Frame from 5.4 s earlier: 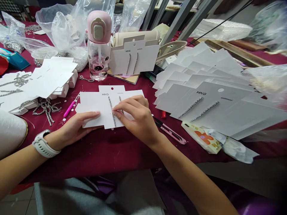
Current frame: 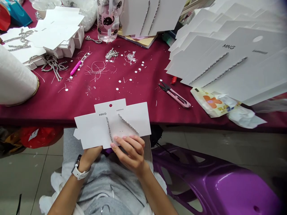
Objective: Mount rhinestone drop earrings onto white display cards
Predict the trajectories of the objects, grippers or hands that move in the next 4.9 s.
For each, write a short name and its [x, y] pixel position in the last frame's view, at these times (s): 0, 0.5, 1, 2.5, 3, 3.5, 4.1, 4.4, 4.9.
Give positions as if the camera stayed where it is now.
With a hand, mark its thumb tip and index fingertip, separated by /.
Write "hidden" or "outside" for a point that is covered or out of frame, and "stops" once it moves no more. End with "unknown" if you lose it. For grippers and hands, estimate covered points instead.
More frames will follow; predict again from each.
white display card with rhinestone earrings: [113, 124] [113, 124] [122, 151] [117, 103] stops
right hand: [113, 145]/[112, 148] [111, 136]/[111, 129] [128, 185]/[114, 165] [127, 105]/[127, 107] [128, 105]/[129, 106] [128, 105]/[129, 106] [129, 105]/[131, 106] [129, 104]/[131, 106] [132, 103]/[133, 105]

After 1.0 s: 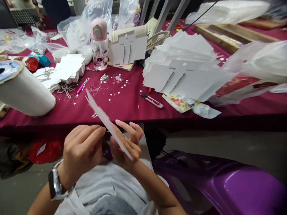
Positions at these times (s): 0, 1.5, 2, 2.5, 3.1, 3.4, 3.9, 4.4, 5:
white display card with rhinestone earrings: [109, 125] [112, 109] stops
left hand: [100, 138]/[105, 132] [137, 194]/[137, 194] unknown
right hand: [113, 142]/[105, 132] [119, 110]/[119, 111] [119, 110]/[120, 111] [119, 110]/[120, 111] [120, 110]/[121, 111] [120, 110]/[121, 111] [121, 108]/[122, 110] [121, 108]/[123, 109] [124, 105]/[124, 101]

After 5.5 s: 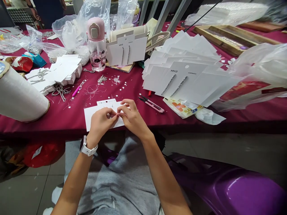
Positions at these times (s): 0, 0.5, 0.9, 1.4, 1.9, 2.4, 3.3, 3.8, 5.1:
left hand: [118, 115]/[116, 117] [118, 115]/[115, 118] [118, 115]/[116, 117] [120, 114]/[117, 115] [117, 113]/[117, 113] [117, 113]/[116, 113] [115, 113]/[115, 114] [114, 113]/[115, 115] [111, 114]/[110, 116]
right hand: [121, 112]/[117, 114] [123, 114]/[117, 114] [125, 113]/[117, 113] [124, 110]/[119, 112] [121, 109]/[120, 110] [119, 115]/[117, 112] [117, 116]/[116, 117] [115, 117]/[116, 117] [122, 114]/[122, 115]

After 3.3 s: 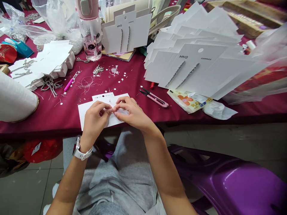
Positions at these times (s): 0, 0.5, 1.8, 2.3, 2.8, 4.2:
left hand: [111, 110]/[112, 111] [111, 110]/[112, 111] [108, 111]/[107, 113] [105, 112]/[104, 114] [117, 111]/[116, 111] [115, 109]/[114, 102]
right hand: [114, 113]/[113, 113] [111, 114]/[113, 113] [120, 110]/[120, 111] [122, 109]/[122, 110] [119, 107]/[118, 109] [116, 109]/[115, 109]

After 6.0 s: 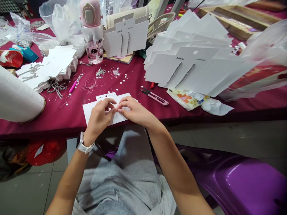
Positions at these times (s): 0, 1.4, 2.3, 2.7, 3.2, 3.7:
left hand: [115, 110]/[116, 104] [113, 109]/[117, 105] [112, 110]/[111, 112] [114, 110]/[111, 111] [114, 108]/[108, 110] [112, 106]/[107, 110]
right hand: [117, 110]/[115, 112] [116, 110]/[117, 111] [121, 111]/[120, 112] [124, 112]/[119, 114] [127, 115]/[123, 117] [128, 115]/[125, 117]

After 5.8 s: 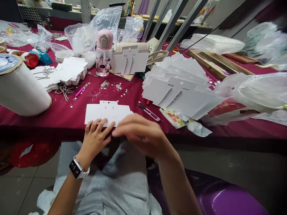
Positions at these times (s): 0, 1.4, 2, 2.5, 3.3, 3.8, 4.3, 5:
left hand: [109, 134]/[114, 123] [107, 124]/[108, 124] [106, 125]/[107, 124] [107, 124]/[107, 124] [111, 120]/[109, 121] [110, 120]/[109, 121] [110, 120]/[110, 120] [106, 118]/[108, 117]
right hand: [127, 134]/[113, 139] [113, 118]/[109, 116] [115, 115]/[110, 116] [113, 114]/[111, 117] [118, 114]/[116, 117] [117, 114]/[114, 117] [115, 115]/[114, 117] [114, 116]/[112, 119]

